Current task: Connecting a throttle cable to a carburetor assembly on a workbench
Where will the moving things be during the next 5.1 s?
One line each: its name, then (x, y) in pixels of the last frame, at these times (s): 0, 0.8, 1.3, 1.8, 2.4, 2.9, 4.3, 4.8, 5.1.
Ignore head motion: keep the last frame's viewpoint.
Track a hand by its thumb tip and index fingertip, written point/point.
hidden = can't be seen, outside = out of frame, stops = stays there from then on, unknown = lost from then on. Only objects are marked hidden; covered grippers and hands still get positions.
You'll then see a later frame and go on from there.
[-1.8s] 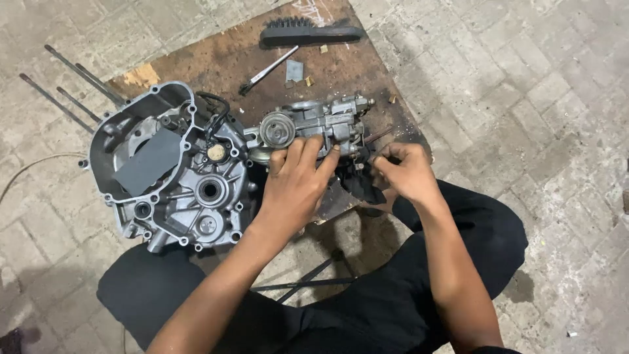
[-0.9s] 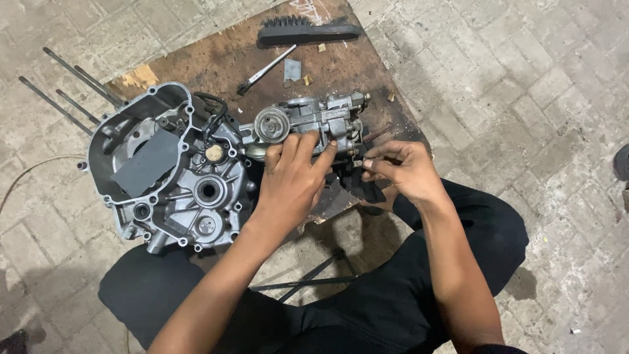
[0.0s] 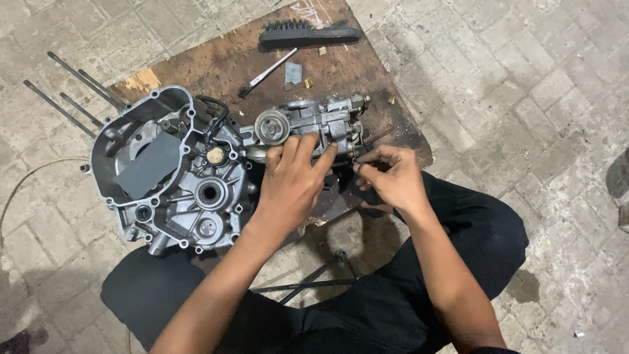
left hand: (316, 173)/(331, 145) (311, 175)/(325, 145) (311, 172)/(324, 146) (311, 175)/(325, 146) (314, 173)/(325, 148) (314, 171)/(326, 146) (315, 171)/(318, 162) (312, 169)/(314, 166) (313, 170)/(314, 166)
right hand: (361, 170)/(358, 164) (341, 169)/(342, 162) (340, 168)/(343, 164) (341, 163)/(343, 160) (341, 161)/(345, 158) (340, 166)/(344, 163) (341, 162)/(345, 161) (353, 159)/(355, 153) (363, 150)/(365, 143)

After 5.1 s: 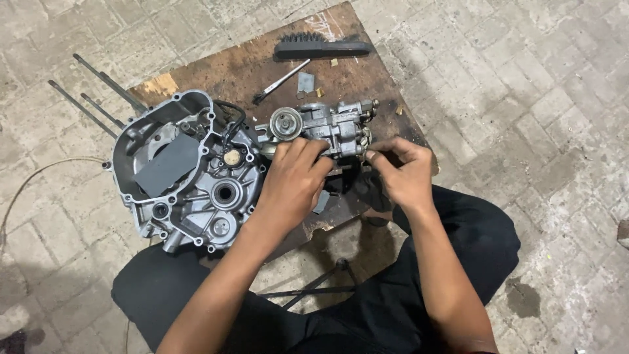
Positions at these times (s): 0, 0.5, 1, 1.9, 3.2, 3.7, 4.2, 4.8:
right hand: (369, 156)/(371, 150) (367, 151)/(366, 150) (368, 150)/(365, 150) (374, 153)/(375, 150) (385, 143)/(388, 138) (368, 133)/(368, 127) (366, 130)/(366, 125) (369, 131)/(370, 129)

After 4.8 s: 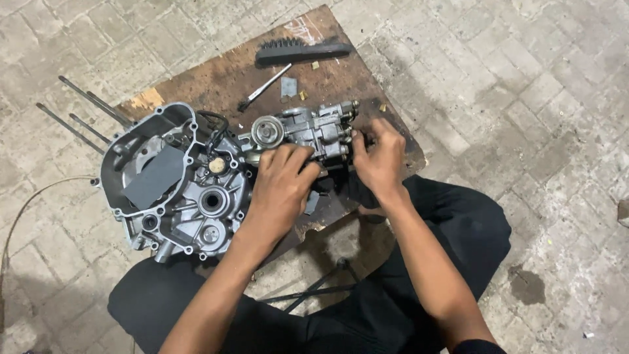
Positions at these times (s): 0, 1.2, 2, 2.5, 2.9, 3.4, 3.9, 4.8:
grey metal carburetor: (303, 134) (307, 127) (318, 131) stops
left hand: (312, 171)/(313, 175) (303, 175)/(301, 164) (299, 168)/(301, 155) (299, 163)/(303, 148) (305, 167)/(305, 151) (312, 169)/(301, 154) stops
right hand: (358, 130)/(358, 128) (348, 162)/(348, 155) (389, 142)/(387, 137) (370, 171)/(370, 169) (389, 148)/(389, 143) (369, 137)/(369, 132) (370, 131)/(368, 128) (366, 122)/(367, 126)

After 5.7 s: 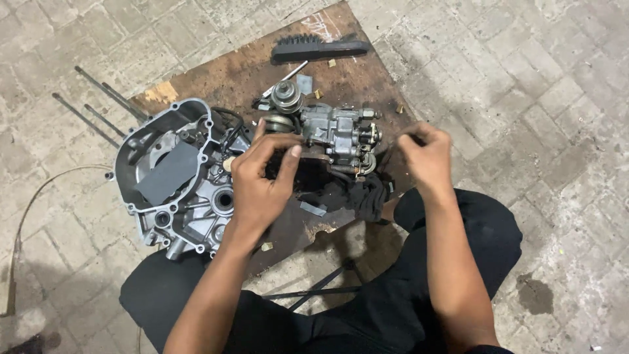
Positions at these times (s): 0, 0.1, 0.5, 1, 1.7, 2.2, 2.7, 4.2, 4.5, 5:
grey metal carburetor: (327, 133) (325, 134) (315, 133) stops
left hand: (297, 144)/(301, 143) (287, 143)/(297, 145) (283, 157)/(283, 136) (304, 181)/(307, 146) (305, 180)/(304, 144) (305, 182)/(304, 145) (305, 182)/(305, 146) (291, 178)/(285, 130) (297, 182)/(292, 149) (296, 176)/(295, 152)
right hand: (404, 140)/(400, 139) (422, 133)/(419, 127) (328, 172)/(326, 172) (325, 164)/(327, 154) (324, 167)/(313, 153) (323, 160)/(314, 149) (319, 170)/(314, 151) (320, 164)/(318, 153) (315, 157)/(318, 152) (321, 156)/(314, 156)

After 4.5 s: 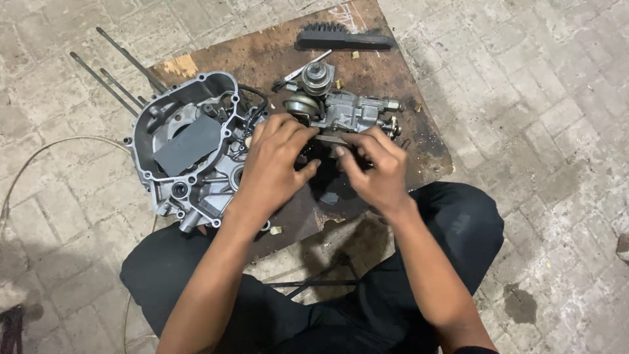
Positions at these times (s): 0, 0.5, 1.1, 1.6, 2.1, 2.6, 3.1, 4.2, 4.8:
grey metal carburetor: (342, 114) (343, 115) (344, 118) (343, 119) (345, 131) (346, 139) (347, 141) (344, 142) (341, 146)
left hand: (315, 166)/(316, 132) (315, 160)/(317, 136) (315, 163)/(317, 143) (317, 161)/(317, 142) (315, 177)/(315, 165) (318, 177)/(312, 177) (320, 181)/(313, 174) (322, 186)/(313, 178) (323, 143)/(326, 102)
right hand: (339, 143)/(342, 138) (347, 141)/(341, 140) (361, 144)/(352, 141) (386, 134)/(384, 131) (362, 158)/(358, 154) (346, 173)/(343, 175) (429, 131)/(428, 123) (394, 120)/(392, 117) (371, 114)/(368, 112)

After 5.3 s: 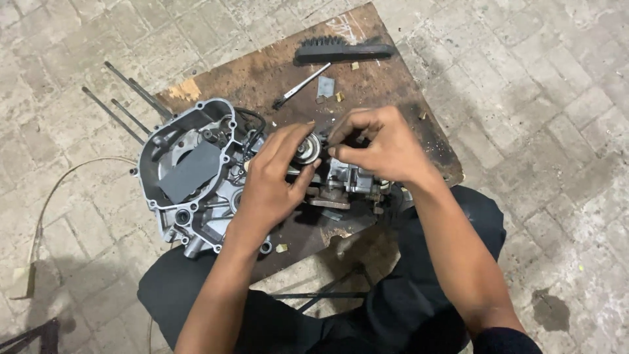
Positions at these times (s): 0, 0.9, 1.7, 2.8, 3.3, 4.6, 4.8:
right hand: (336, 152)/(333, 145) (323, 151)/(326, 145) (328, 125)/(331, 121) (331, 148)/(328, 137) (321, 143)/(323, 133) (323, 152)/(322, 143) (321, 140)/(324, 129)

